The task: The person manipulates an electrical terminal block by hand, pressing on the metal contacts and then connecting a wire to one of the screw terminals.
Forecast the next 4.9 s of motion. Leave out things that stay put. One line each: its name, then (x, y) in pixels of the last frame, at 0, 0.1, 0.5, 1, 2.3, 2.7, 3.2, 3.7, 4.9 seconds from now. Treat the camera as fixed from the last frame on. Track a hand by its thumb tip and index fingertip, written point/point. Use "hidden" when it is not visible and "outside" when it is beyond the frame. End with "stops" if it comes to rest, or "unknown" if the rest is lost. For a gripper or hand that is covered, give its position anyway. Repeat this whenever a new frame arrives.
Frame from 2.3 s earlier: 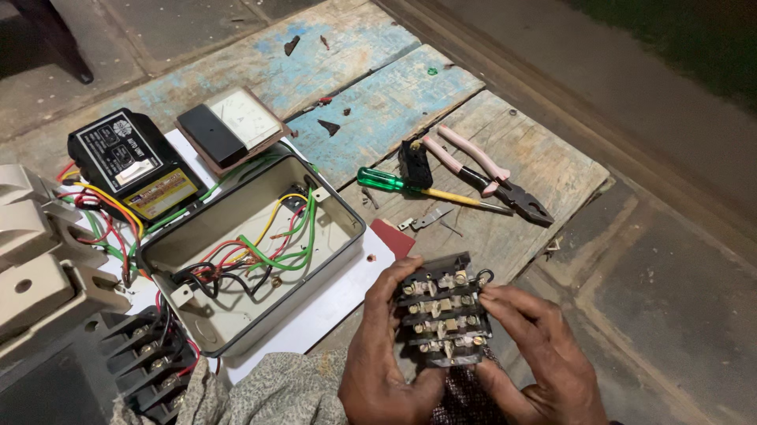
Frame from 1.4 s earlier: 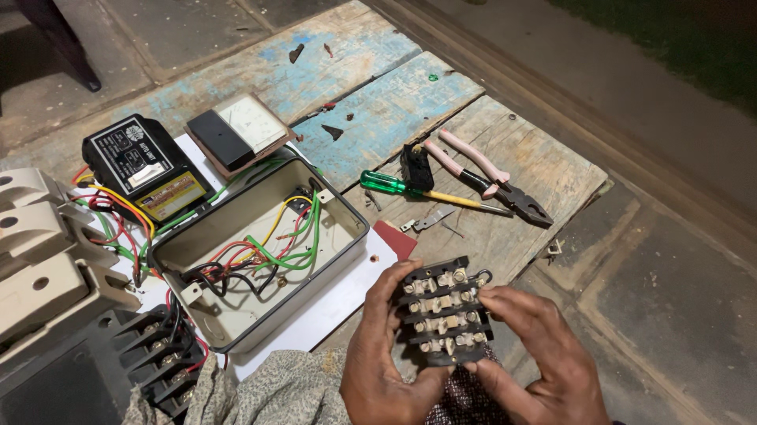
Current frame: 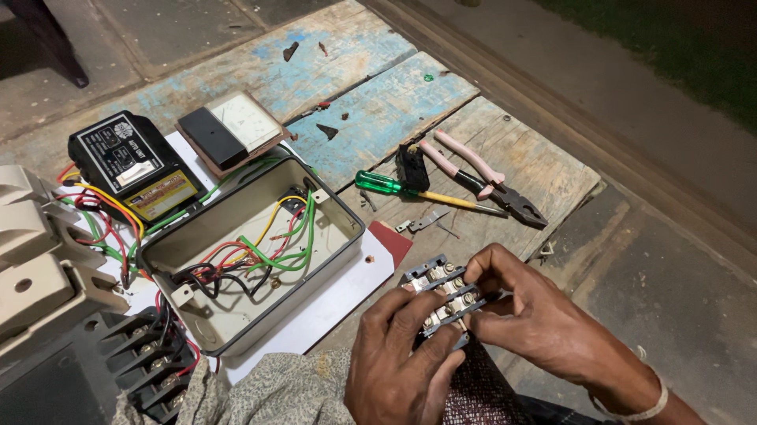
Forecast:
left hand: (460, 361)/(455, 330) (462, 362)/(456, 332) (461, 360)/(452, 331) (464, 360)/(457, 332) (478, 355)/(448, 326) (466, 345)/(444, 323) (481, 354)/(448, 324) (480, 364)/(440, 328) (475, 379)/(444, 324)
right hand: (468, 319)/(466, 290) (476, 320)/(467, 286) (473, 319)/(467, 284) (482, 325)/(481, 301) (547, 278)/(524, 287) (476, 337)/(464, 315) (488, 340)/(470, 326) (491, 345)/(465, 326) (474, 326)/(461, 319)

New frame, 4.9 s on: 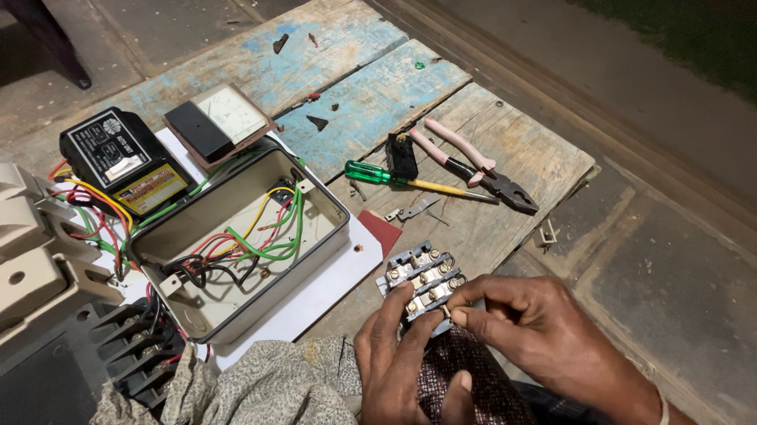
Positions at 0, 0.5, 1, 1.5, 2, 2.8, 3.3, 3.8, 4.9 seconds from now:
left hand: (463, 369)/(433, 315) (468, 369)/(435, 315) (456, 370)/(434, 319) (461, 366)/(431, 314) (471, 373)/(432, 310) (474, 371)/(434, 306) (468, 366)/(428, 315) (362, 309)/(355, 271) (399, 276)/(389, 253)
right hand: (461, 316)/(450, 310) (463, 318)/(453, 308) (458, 317)/(447, 305) (458, 323)/(448, 309) (461, 320)/(449, 308) (459, 316)/(446, 307) (498, 273)/(489, 271) (446, 228)/(450, 230) (409, 173)/(377, 186)

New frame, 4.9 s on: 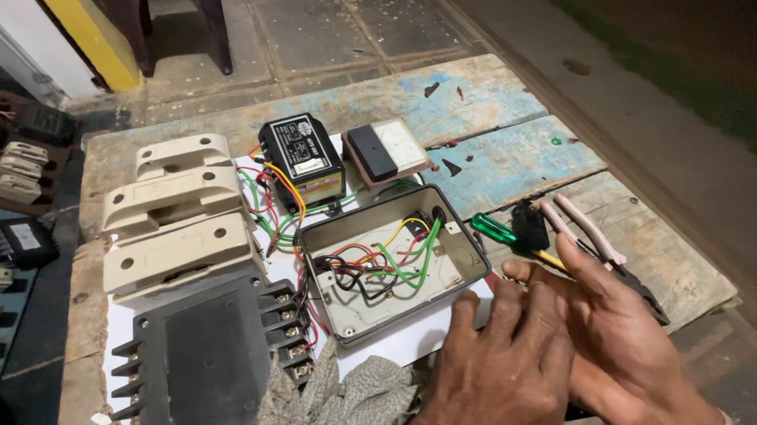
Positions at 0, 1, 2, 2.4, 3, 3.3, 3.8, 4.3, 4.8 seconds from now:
bunch of red, green, yellow and black wires: (381, 262) (352, 274) (346, 275) (344, 274) (342, 275) (339, 276) (342, 273) (341, 272) (370, 267)
left hand: (555, 341)/(544, 314) (502, 341)/(498, 320) (468, 341)/(470, 299) (442, 324)/(439, 279) (423, 293)/(417, 273) stops
right hand: (576, 240)/(531, 241) (362, 258)/(360, 250) (369, 278)/(351, 261) (373, 276)/(363, 257) (369, 277)/(350, 261) (371, 279)/(353, 258) (371, 283)/(344, 267) (365, 274)/(354, 263) (452, 229)/(433, 218)

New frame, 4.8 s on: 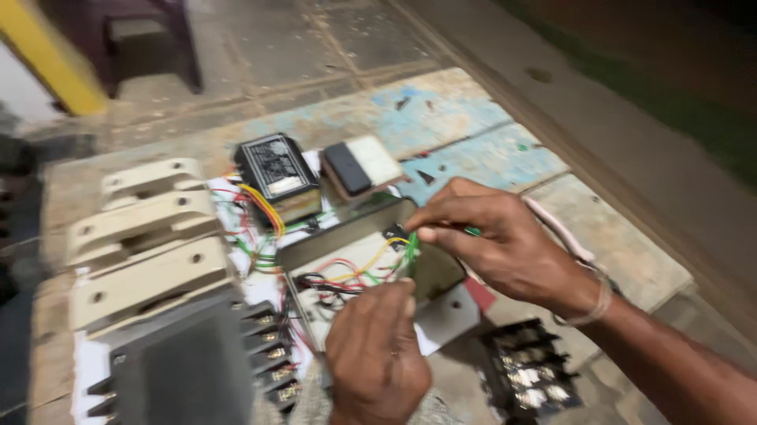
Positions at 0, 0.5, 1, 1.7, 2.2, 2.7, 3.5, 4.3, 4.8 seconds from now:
thin metal pin: hidden (574, 377) (555, 387) (550, 388) (546, 390) hidden hidden hidden hidden
left hand: (403, 301)/(403, 281) (488, 413)/(501, 394) outside/(524, 391) (529, 422)/(521, 389) outside/(520, 394) (528, 423)/(535, 392) (488, 414)/(479, 385) (486, 404)/(471, 390) (508, 406)/(504, 391)
right hand: (431, 241)/(415, 231) (593, 386)/(585, 371) (576, 399)/(570, 382) (567, 401)/(562, 386) (566, 398)/(558, 386) (584, 399)/(576, 385) (588, 321)/(568, 313) (558, 327)/(565, 327) (595, 341)/(583, 338)

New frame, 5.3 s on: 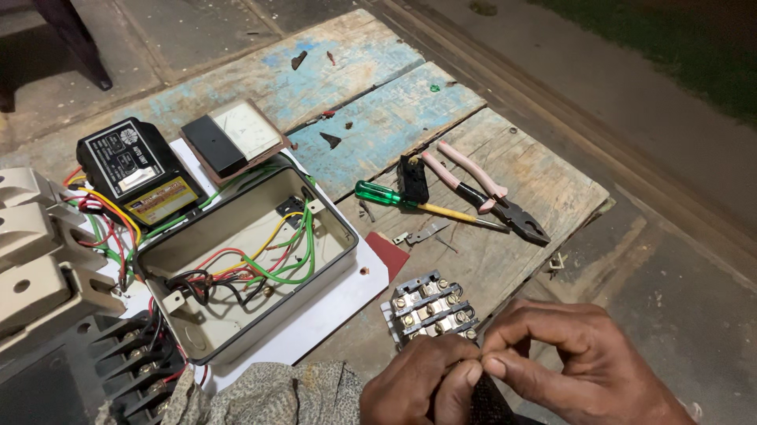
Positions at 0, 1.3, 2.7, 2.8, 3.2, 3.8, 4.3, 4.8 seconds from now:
thin metal pin: hidden (447, 341) (451, 343) (452, 343) (451, 342) (452, 341) (450, 342) (473, 349)
left hand: (469, 353)/(472, 351) (443, 374)/(434, 341) (447, 388)/(442, 347) (452, 389)/(441, 348) (452, 384)/(438, 345) (457, 374)/(440, 341) (447, 364)/(439, 341) (452, 392)/(447, 385)
right hand: (492, 363)/(489, 365) (461, 343)/(472, 308) (468, 354)/(464, 334) (469, 352)/(461, 332) (470, 356)/(460, 334) (470, 354)/(463, 336) (470, 362)/(466, 337) (506, 363)/(496, 349)

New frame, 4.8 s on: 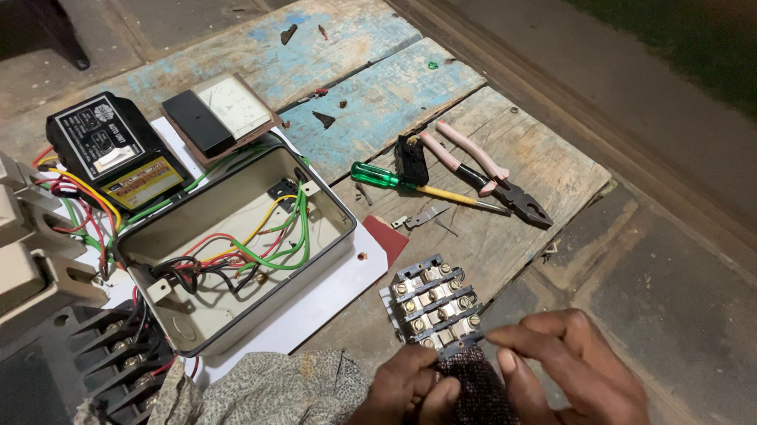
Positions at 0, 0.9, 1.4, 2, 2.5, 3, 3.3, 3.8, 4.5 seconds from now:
small metal coil spring: hidden (473, 395) (478, 380) (483, 368) hidden hidden hidden hidden hidden
left hand: (453, 382)/(447, 374) (430, 393)/(453, 373) (467, 390)/(467, 383) (470, 385)/(464, 374) (459, 368)/(448, 347) (454, 370)/(450, 344) stops
right hand: (511, 353)/(501, 338) (485, 403)/(475, 388) (501, 391)/(481, 375) (499, 383)/(491, 369) (492, 350)/(483, 321) (491, 352)/(484, 328) (485, 351)/(479, 325) (484, 351)/(476, 326) (469, 335)/(473, 314)

